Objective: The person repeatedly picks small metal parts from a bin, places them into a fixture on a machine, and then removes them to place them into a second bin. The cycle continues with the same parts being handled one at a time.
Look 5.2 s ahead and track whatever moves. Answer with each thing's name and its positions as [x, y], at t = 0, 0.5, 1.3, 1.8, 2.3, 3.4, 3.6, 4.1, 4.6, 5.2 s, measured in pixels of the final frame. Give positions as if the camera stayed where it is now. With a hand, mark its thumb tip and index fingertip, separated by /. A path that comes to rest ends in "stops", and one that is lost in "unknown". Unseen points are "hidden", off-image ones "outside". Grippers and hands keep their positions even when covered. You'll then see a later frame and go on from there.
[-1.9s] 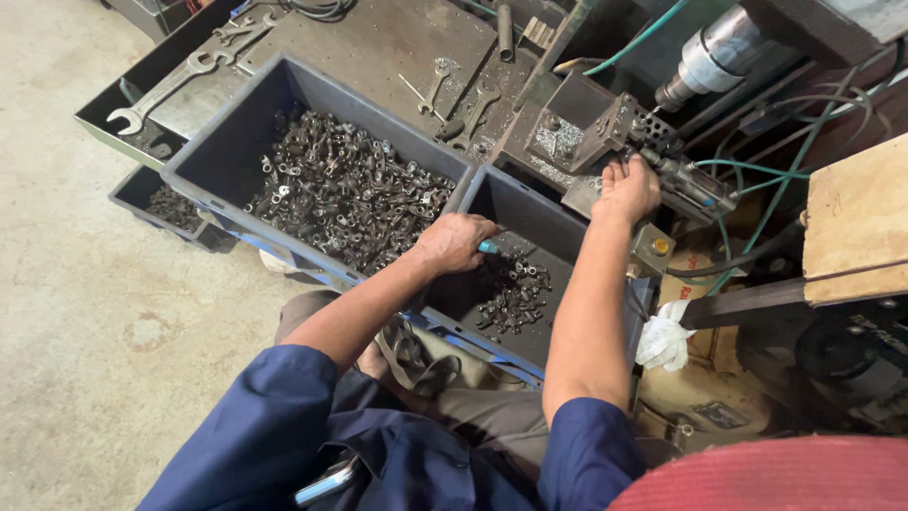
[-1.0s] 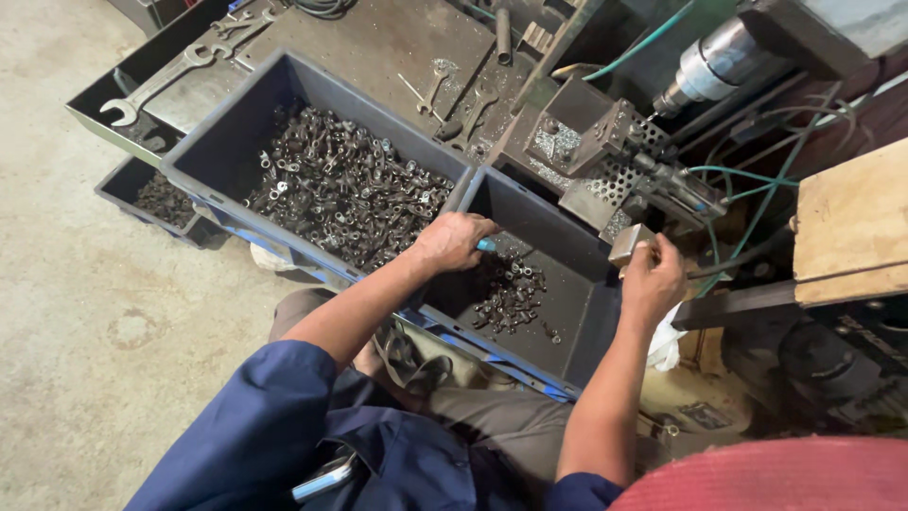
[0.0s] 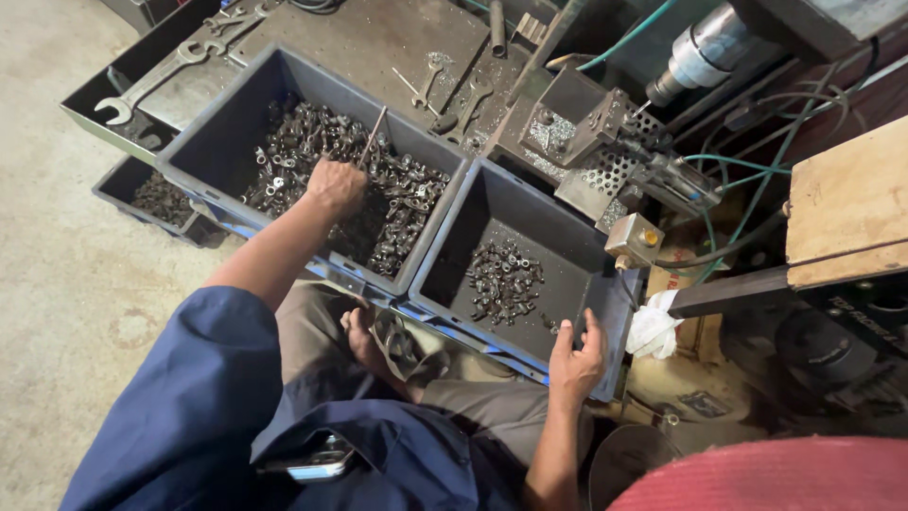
thin metal file with blue handle: [369, 145] [374, 140] [353, 131] [491, 300] [498, 254] [634, 145] [637, 150] [617, 132] [480, 252] [480, 259]
small metal eyelet lever: hidden hidden hidden [507, 290] [580, 310] [614, 323] [612, 324] [613, 321] [604, 230] [617, 151]
left hand: [357, 186]/[351, 192] [362, 187]/[357, 191] [370, 183]/[362, 177] [485, 294]/[494, 281] [464, 308]/[497, 254] [614, 129]/[611, 129] [624, 133]/[615, 136] [601, 144]/[604, 135] [465, 262]/[486, 246] [463, 269]/[483, 249]
right hand: [568, 321]/[589, 310] [572, 326]/[588, 314] [563, 327]/[577, 315] [516, 291]/[513, 279] [577, 316]/[584, 302] [610, 336]/[618, 334] [610, 337]/[617, 335] [611, 337]/[617, 333] [608, 243]/[615, 232] [634, 140]/[634, 139]

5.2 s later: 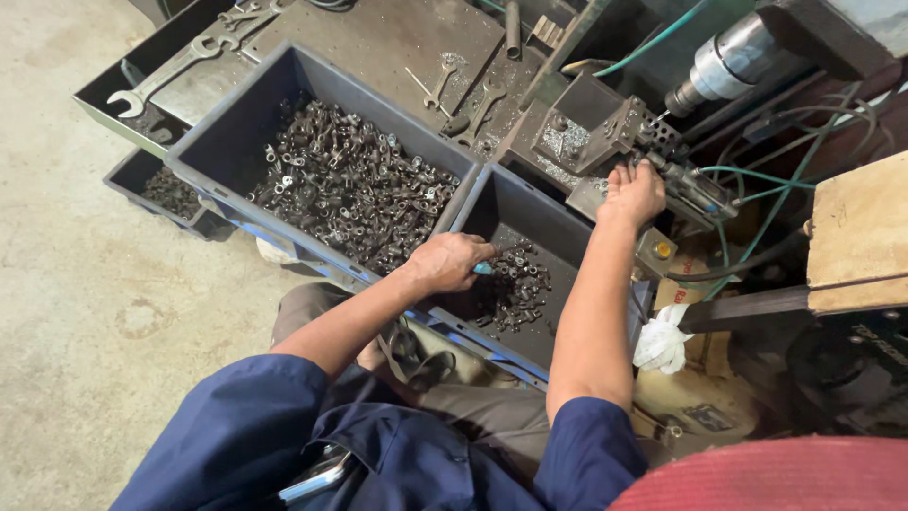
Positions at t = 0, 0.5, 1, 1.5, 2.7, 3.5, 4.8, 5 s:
thin metal file with blue handle: [488, 265] [488, 264] [487, 262] [482, 249] [337, 159] [339, 134] [489, 250] [488, 258]
left hand: [470, 276]/[492, 256] [471, 276]/[490, 256] [473, 274]/[492, 254] [480, 254]/[493, 234] [334, 184]/[325, 185] [341, 171]/[337, 163] [479, 273]/[494, 247] [471, 279]/[491, 247]
right hand: [651, 149]/[651, 149] [651, 151]/[644, 147] [641, 157]/[641, 152] [646, 249]/[665, 236] [594, 348]/[614, 337] [584, 345]/[599, 332] [636, 340]/[649, 331] [644, 347]/[655, 341]

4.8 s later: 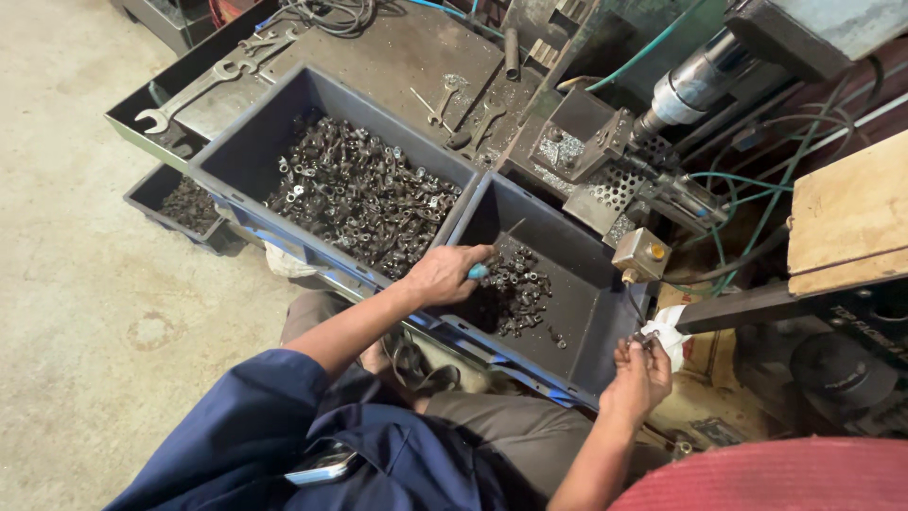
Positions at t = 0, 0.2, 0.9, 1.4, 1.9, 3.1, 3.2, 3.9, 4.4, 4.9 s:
thin metal file with blue handle: [488, 254] [487, 262] [532, 199] [638, 163] [508, 220] [492, 257] [492, 257] [388, 191] [361, 183] [354, 172]
left hand: [478, 276]/[493, 251] [471, 283]/[490, 252] [528, 207]/[532, 198] [615, 156]/[614, 154] [508, 229]/[518, 219] [479, 266]/[497, 249] [478, 265]/[498, 248] [373, 195]/[381, 186] [349, 213]/[345, 214] [346, 212]/[344, 211]
right hand: [634, 344]/[647, 334] [643, 351]/[654, 345] [639, 355]/[646, 351] [626, 354]/[634, 349] [638, 343]/[644, 336] [629, 217]/[651, 198] [641, 243]/[666, 227] [697, 428]/[656, 371] [569, 350]/[582, 338] [562, 349]/[574, 340]

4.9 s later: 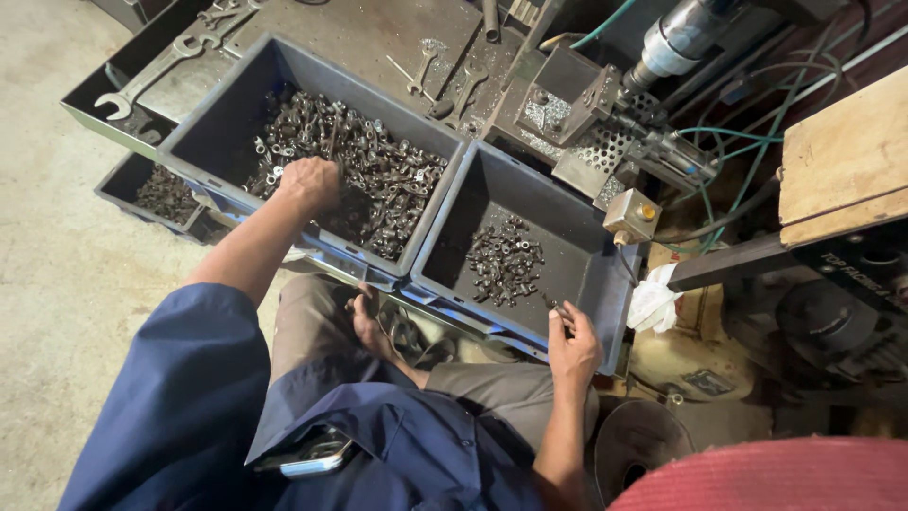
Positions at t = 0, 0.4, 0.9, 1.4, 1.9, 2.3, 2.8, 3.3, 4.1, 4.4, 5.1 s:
thin metal file with blue handle: [333, 148] [336, 150] [344, 140] [463, 250] [488, 240] [519, 183] [625, 118] [633, 120] [486, 224] stops
small metal eyelet lever: hidden hidden hidden [498, 275] [601, 289] [620, 305] [613, 301] [613, 299] [598, 167] [603, 134] [620, 139]
left hand: [329, 190]/[326, 189] [330, 187]/[327, 187] [370, 182]/[354, 175] [492, 267]/[490, 264] [463, 278]/[481, 234] [517, 191]/[525, 177] [597, 111]/[597, 105] [613, 111]/[610, 109] [473, 235]/[488, 221] stops
right hand: [555, 313]/[567, 304] [627, 312]/[619, 296] [559, 291]/[564, 276] [491, 280]/[502, 257] [601, 301]/[609, 290] [619, 312]/[627, 309] [612, 315]/[619, 311] [612, 314]/[619, 309] [611, 162]/[612, 161] [613, 116]/[606, 120] [629, 130]/[635, 126]

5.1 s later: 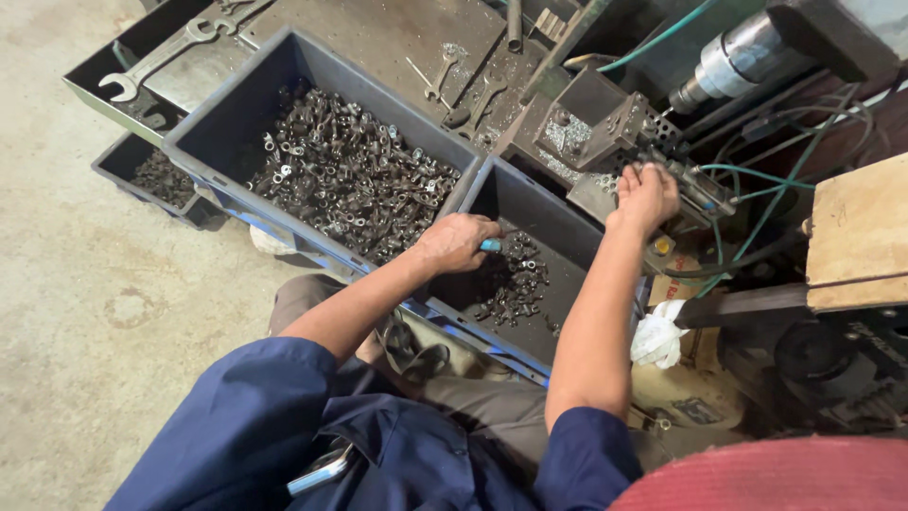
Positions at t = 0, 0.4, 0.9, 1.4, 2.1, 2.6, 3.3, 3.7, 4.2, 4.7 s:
thin metal file with blue handle: [494, 244] [494, 243] [494, 243] [493, 242] [498, 225] [435, 177] [379, 138] [374, 131] [354, 117] [480, 243]
left hand: [479, 254]/[495, 239] [479, 253]/[495, 239] [479, 252]/[499, 236] [480, 252]/[497, 236] [484, 239]/[501, 222] [421, 177]/[434, 166] [367, 178]/[362, 181] [365, 174]/[358, 180] [360, 160]/[357, 160] [468, 298]/[478, 282]
right hand: [649, 160]/[656, 156] [651, 141]/[646, 141] [660, 146]/[647, 138] [648, 158]/[646, 155] [643, 255]/[670, 242] [566, 324]/[623, 313] [573, 331]/[580, 324] [561, 329]/[591, 315] [555, 327]/[581, 312] [518, 312]/[507, 294]

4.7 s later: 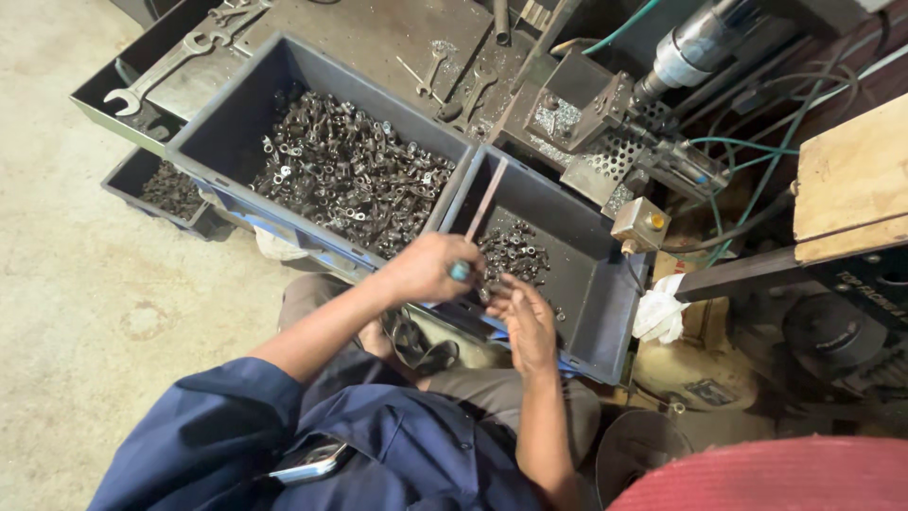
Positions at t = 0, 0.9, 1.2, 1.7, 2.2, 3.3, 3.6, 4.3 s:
thin metal file with blue handle: [475, 227] [492, 250] [477, 256] [617, 124] [611, 112] [482, 246] stops
small metal eyelet lever: [490, 287] [625, 311] [629, 312] [621, 306] [622, 305] [619, 139] [620, 135] hidden
left hand: [467, 281]/[476, 266] [459, 296]/[488, 243] [477, 263]/[500, 242] [594, 121]/[593, 116] [590, 131]/[597, 126] [470, 253]/[483, 237] stops
right hand: [518, 294]/[507, 279] [625, 323]/[632, 318] [627, 323]/[634, 321] [618, 319]/[627, 317] [619, 318]/[629, 315] [633, 126]/[635, 124] [639, 122]/[638, 121] [647, 224]/[662, 211]

